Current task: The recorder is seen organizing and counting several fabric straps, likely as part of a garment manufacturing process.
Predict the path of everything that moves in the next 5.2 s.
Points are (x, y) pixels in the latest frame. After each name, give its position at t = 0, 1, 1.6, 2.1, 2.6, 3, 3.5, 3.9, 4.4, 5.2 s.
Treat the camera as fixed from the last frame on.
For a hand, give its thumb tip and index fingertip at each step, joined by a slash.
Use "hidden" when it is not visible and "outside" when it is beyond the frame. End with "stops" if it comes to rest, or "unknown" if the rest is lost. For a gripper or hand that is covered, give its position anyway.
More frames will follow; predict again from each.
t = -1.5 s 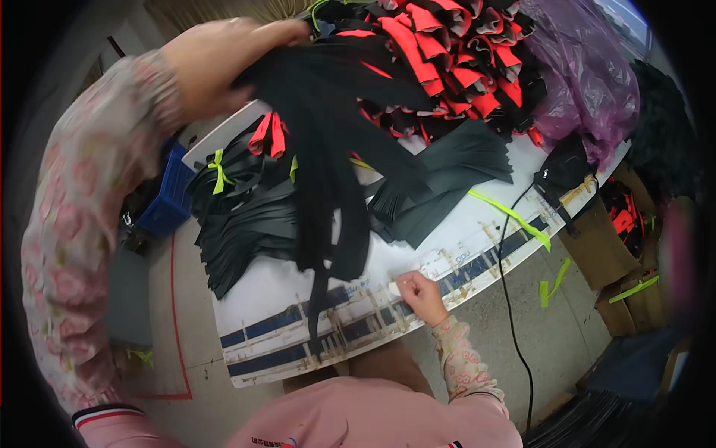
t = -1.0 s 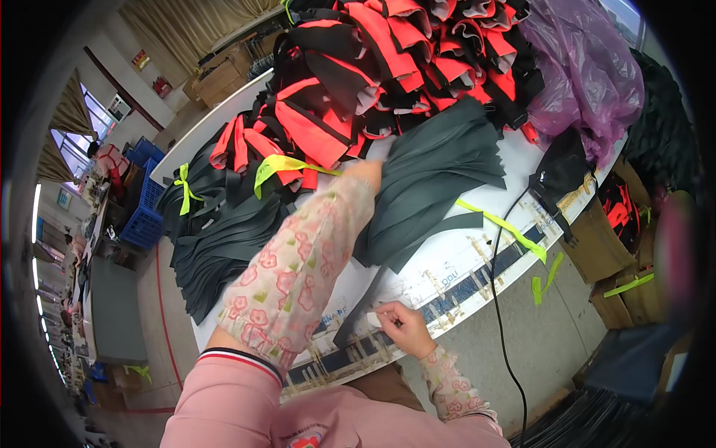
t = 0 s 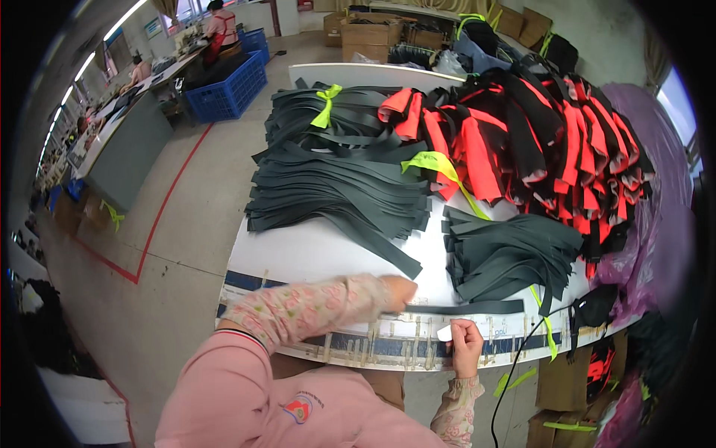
single dark green strap: (442, 309) (333, 197) (336, 164) hidden hidden hidden hidden hidden hidden hidden
stacked bundle of dark green straps: hidden (356, 170) (337, 169) (335, 169) (335, 168) (334, 166) (335, 163) (336, 163) (335, 163) (340, 86)
white tailor's chalk: (444, 334) hidden hidden hidden hidden hidden hidden hidden hidden (406, 298)
left hand: (399, 304)/(403, 298) (308, 169)/(313, 166) (306, 172)/(313, 158) (323, 185)/(332, 163) (327, 177)/(329, 162) (327, 174)/(329, 163) (325, 172)/(330, 158) (322, 172)/(333, 156) (323, 177)/(332, 156) (325, 102)/(330, 66)
right hand: (451, 325)/(448, 322) (329, 220)/(347, 213) (368, 173)/(374, 159) (346, 185)/(356, 164) (347, 185)/(353, 164) (348, 173)/(351, 160) (348, 176)/(352, 159) (346, 180)/(352, 160) (356, 171)/(356, 163) (374, 94)/(372, 82)

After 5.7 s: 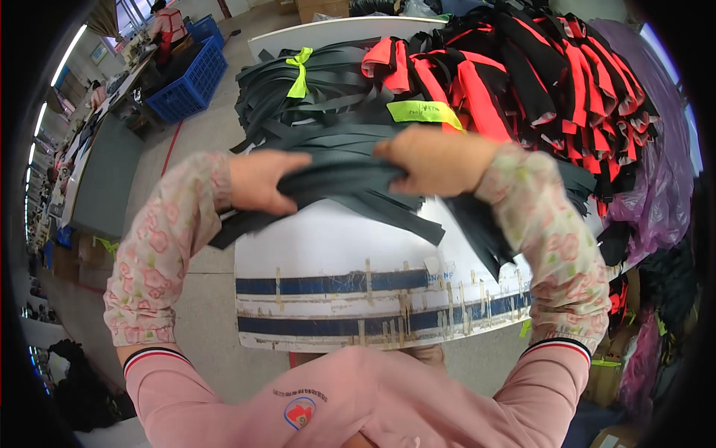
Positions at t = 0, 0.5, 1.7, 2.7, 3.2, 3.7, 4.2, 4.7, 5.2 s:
stacked bundle of dark green straps: (345, 174) (343, 271) (349, 298) (346, 300) (358, 303) (361, 302) (364, 300) (358, 298) (327, 302)
left hand: (293, 211)/(310, 163) (303, 291)/(314, 254) (306, 322)/(308, 287) (305, 321)/(299, 295) (284, 320)/(279, 301) (284, 316)/(275, 287) (280, 310)/(271, 285) (279, 309)/(275, 282) (283, 306)/(278, 279)
right hand: (397, 187)/(383, 165) (389, 285)/(385, 266) (406, 306)/(404, 287) (402, 319)/(402, 297) (439, 317)/(443, 296) (435, 320)/(445, 292) (440, 317)/(453, 290) (451, 312)/(458, 292) (346, 323)/(342, 279)

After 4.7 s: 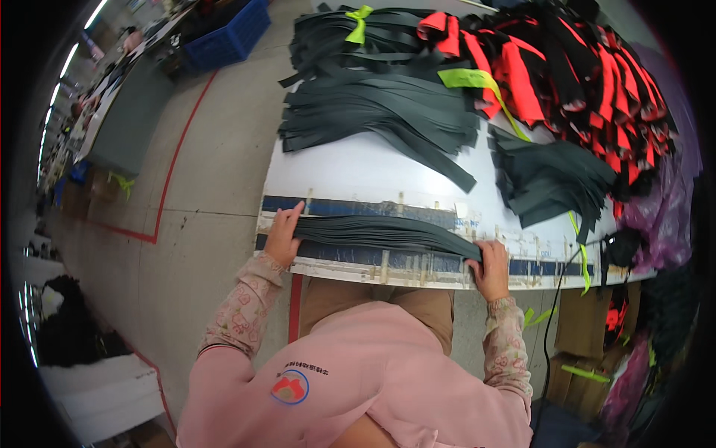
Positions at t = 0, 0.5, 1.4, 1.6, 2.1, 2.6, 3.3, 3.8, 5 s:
stacked bundle of dark green straps: (383, 232) (352, 230) (334, 216) (294, 212) (324, 222) (302, 251) (321, 238) (308, 272) (366, 232)
left hand: (299, 236)/(302, 205) (304, 235)/(306, 204) (336, 258)/(356, 187) (334, 239)/(353, 169) (369, 274)/(403, 195) (365, 284)/(414, 190) (370, 287)/(415, 195) (372, 320)/(426, 198) (289, 240)/(296, 217)
right hand: (469, 263)/(479, 243) (368, 253)/(374, 203) (353, 227)/(329, 186) (389, 223)/(373, 111) (373, 403)/(80, 75) (403, 329)/(229, 155) (404, 333)/(190, 132) (383, 321)/(225, 165) (438, 250)/(439, 231)

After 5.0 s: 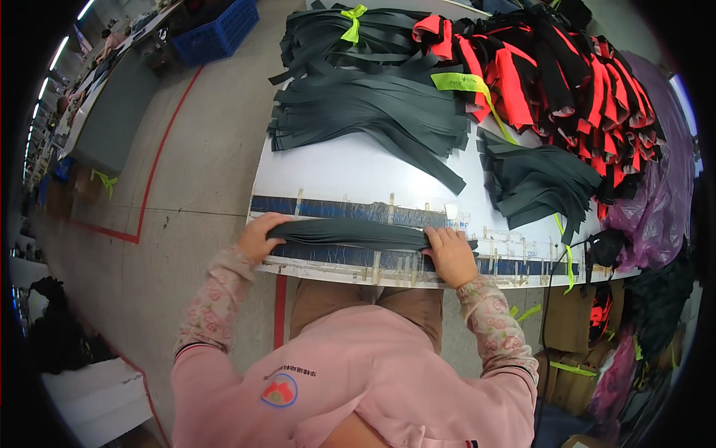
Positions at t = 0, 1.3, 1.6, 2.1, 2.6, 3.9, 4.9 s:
stacked bundle of dark green straps: (358, 233) (346, 210) (345, 207) (344, 208) (351, 208) (348, 209) (344, 209)
left hand: (280, 240)/(287, 217) (267, 200)/(266, 189) (272, 201)/(267, 190) (273, 201)/(267, 188) (261, 202)/(257, 190) (252, 192)/(261, 195) (287, 214)/(289, 202)
right hand: (430, 250)/(431, 231) (439, 226)/(437, 218) (438, 221)/(437, 214) (440, 219)/(439, 213) (457, 210)/(461, 203) (455, 207)/(449, 212) (406, 241)/(415, 210)

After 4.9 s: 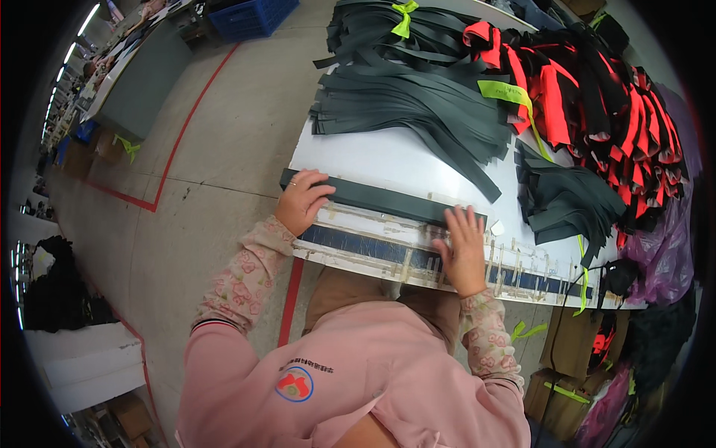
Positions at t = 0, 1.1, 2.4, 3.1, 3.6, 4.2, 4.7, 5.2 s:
stacked bundle of dark green straps: (383, 200) (392, 202) (394, 204) (359, 197) (383, 201) (380, 201) stops
white tailor's chalk: (497, 228) (505, 229) (342, 191) (358, 193) (437, 215) (442, 212) (373, 231) (371, 238)
right hand: (439, 241)/(452, 212) (495, 233)/(503, 227) (348, 194)/(352, 186) (370, 194)/(373, 189) (443, 216)/(446, 214) (445, 213)/(446, 211) (376, 232)/(371, 213) (376, 238)/(368, 216)

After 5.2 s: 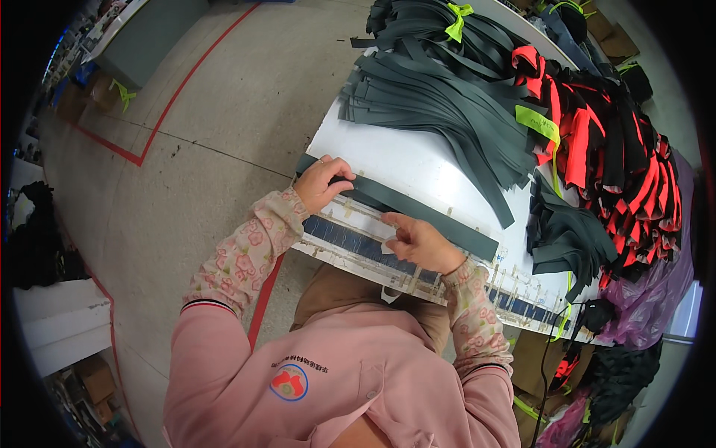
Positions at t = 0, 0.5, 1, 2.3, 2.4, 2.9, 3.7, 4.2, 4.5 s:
stacked bundle of dark green straps: (397, 204) (428, 222) (416, 215) (399, 205) (396, 207) (418, 217) (398, 205) (398, 205) (385, 202)
white tailor's chalk: (388, 246) (375, 190) (362, 192) (429, 235) (406, 248) (361, 193) (450, 233) (452, 228) (437, 193)
single dark green strap: (397, 200) (415, 144) (391, 123) (402, 125) stops
single dark green strap: hidden hidden hidden (399, 202) (403, 193) (389, 106) (374, 108) stops
right hand: (391, 245)/(383, 220) (378, 191)/(382, 184) (365, 190)/(369, 185) (437, 232)/(434, 225) (415, 237)/(412, 219) (367, 192)/(370, 188) (457, 232)/(458, 229) (456, 229)/(455, 225) (431, 202)/(445, 172)

